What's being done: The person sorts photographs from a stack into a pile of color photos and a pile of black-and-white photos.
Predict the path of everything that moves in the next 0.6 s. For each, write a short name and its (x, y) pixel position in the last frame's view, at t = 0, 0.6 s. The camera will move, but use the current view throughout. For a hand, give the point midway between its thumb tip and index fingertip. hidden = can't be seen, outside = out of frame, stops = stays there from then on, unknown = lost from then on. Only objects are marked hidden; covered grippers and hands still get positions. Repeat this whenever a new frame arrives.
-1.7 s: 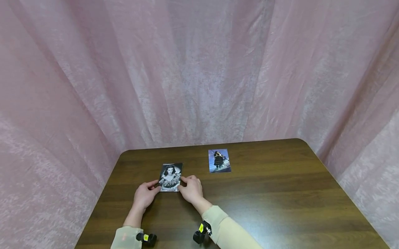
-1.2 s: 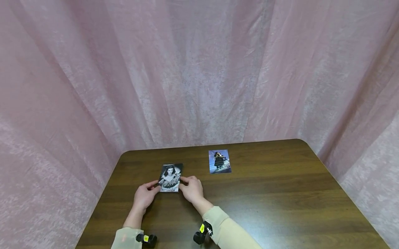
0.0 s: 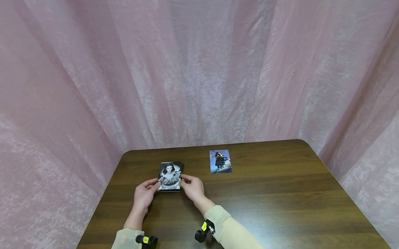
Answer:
black-and-white portrait photo of a woman: (170, 176) (178, 174)
left hand: (158, 180) (166, 178)
right hand: (179, 179) (186, 176)

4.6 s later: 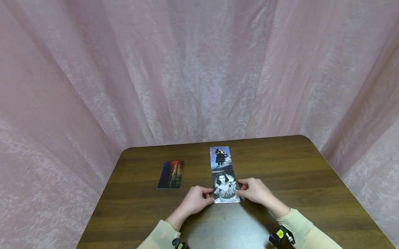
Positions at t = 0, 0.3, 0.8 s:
left hand: (212, 194) (211, 193) (200, 188)

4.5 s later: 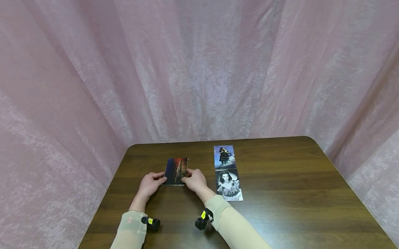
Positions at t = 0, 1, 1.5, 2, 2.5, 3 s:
left hand: (164, 175) (164, 175) (164, 174) (165, 174) (164, 172) (169, 169)

